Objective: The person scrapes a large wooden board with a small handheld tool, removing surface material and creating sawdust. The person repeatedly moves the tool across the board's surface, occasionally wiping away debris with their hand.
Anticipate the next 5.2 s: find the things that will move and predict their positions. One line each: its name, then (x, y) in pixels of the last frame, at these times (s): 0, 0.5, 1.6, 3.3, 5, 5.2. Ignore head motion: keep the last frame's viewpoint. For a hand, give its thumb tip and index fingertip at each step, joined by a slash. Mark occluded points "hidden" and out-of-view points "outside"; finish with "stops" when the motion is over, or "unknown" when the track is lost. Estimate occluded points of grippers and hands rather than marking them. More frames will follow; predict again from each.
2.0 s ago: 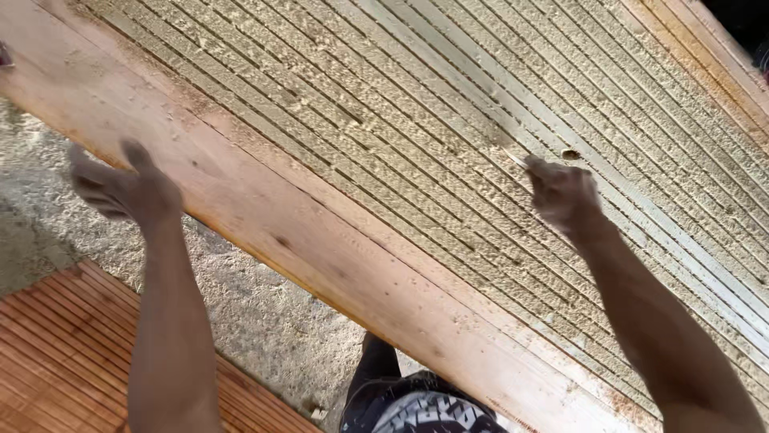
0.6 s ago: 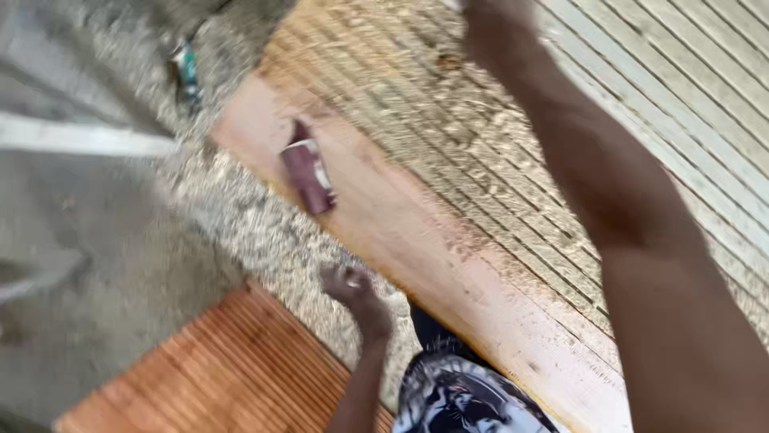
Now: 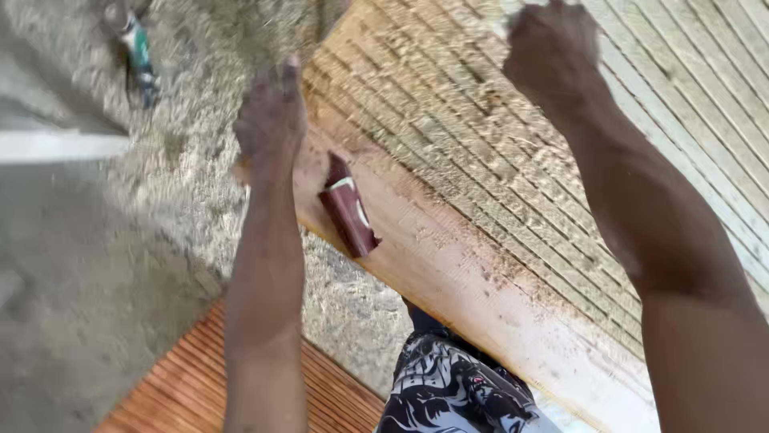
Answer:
small pale pointed scraping stick: (501, 29) (622, 170) (509, 57) (535, 78) outside outside
left hand: (275, 70)/(266, 100) (283, 62)/(273, 105) (277, 78)/(274, 108) (516, 52)/(514, 53) outside outside
right hand: (517, 53)/(512, 53) (625, 182)/(616, 177) (530, 73)/(516, 71) (594, 310)/(626, 322) outside outside

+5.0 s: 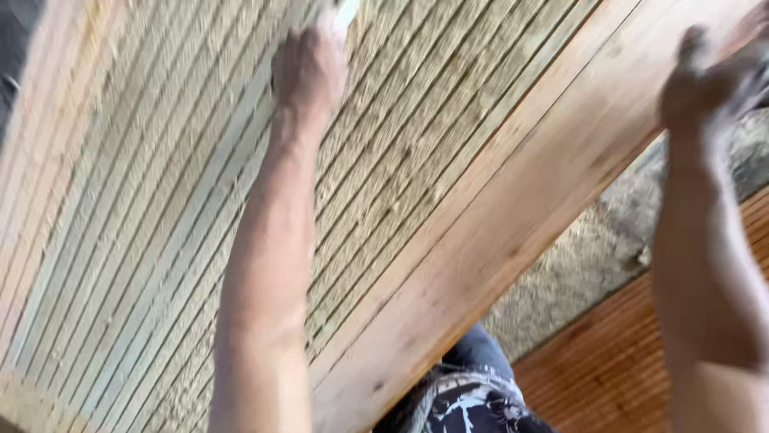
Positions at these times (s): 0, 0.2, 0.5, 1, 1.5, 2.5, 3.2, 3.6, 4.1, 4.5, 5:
small pale pointed scraping stick: (347, 12) outside outside outside outside outside outside outside outside outside outside
left hand: (328, 31)/(329, 34) (344, 4)/(342, 10) outside outside unknown
right hand: (626, 94)/(717, 55) outside outside outside outside outside outside outside outside outside outside

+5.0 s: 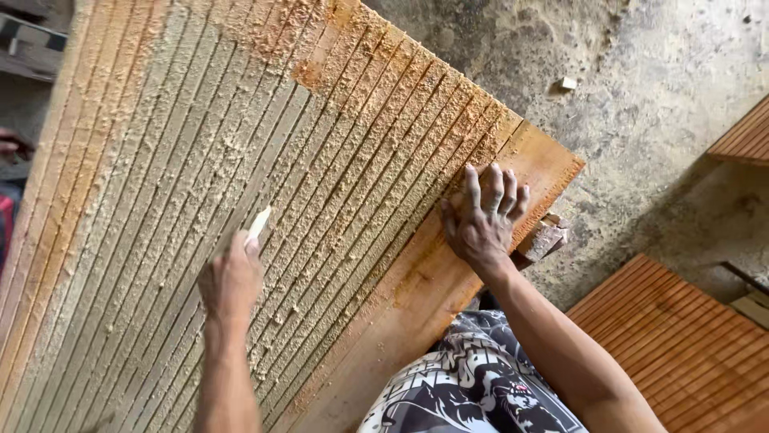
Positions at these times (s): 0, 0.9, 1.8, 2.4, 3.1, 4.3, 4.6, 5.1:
small pale pointed scraping stick: (257, 225) (499, 252) outside (328, 34) (350, 48) (369, 8) (320, 104) (336, 55)
left hand: (254, 245)/(253, 244) (546, 330)/(504, 271) (327, 344)/(324, 379) (339, 342)/(333, 376) (339, 345)/(337, 375) (347, 338)/(337, 373) (333, 342)/(325, 375) (331, 346)/(325, 376)
right hand: (445, 205)/(472, 170) (508, 262)/(487, 250) outside (336, 17)/(336, 16) (359, 28)/(353, 30) (357, 13)/(356, 18) (328, 77)/(331, 77) (347, 28)/(353, 32)

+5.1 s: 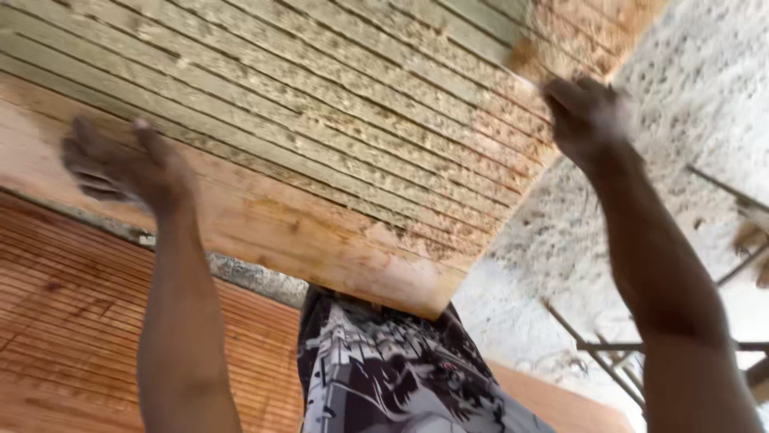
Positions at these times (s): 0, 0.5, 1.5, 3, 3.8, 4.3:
small pale pointed scraping stick: (527, 83) (452, 52) hidden outside outside outside
left hand: (142, 126)/(78, 120) (144, 132)/(80, 129) outside outside outside outside
right hand: (556, 98)/(551, 103) (471, 63)/(464, 64) unknown

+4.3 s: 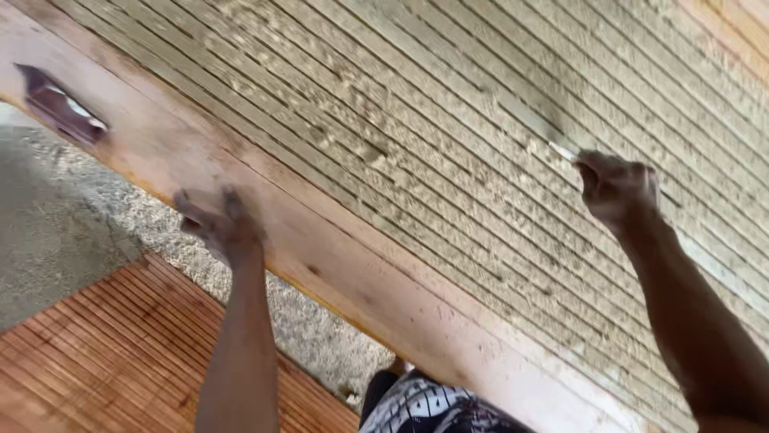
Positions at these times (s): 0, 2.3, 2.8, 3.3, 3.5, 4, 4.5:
small pale pointed scraping stick: (564, 153) outside outside outside outside outside outside
left hand: (225, 179)/(169, 183) outside outside outside outside outside outside
right hand: (563, 144)/(559, 141) outside outside outside outside outside (336, 129)/(358, 125)

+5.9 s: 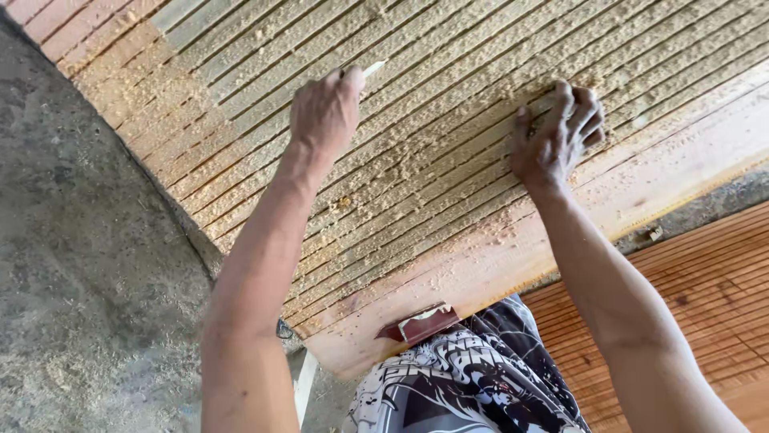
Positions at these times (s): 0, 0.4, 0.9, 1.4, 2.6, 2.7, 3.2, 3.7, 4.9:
small pale pointed scraping stick: (371, 71) (449, 21) outside outside outside outside outside outside outside
left hand: (354, 83)/(350, 89) (432, 26)/(424, 35) outside outside outside outside outside outside outside
right hand: (525, 114)/(562, 86) (520, 114)/(559, 86) (517, 129)/(551, 89) outside outside outside outside outside outside

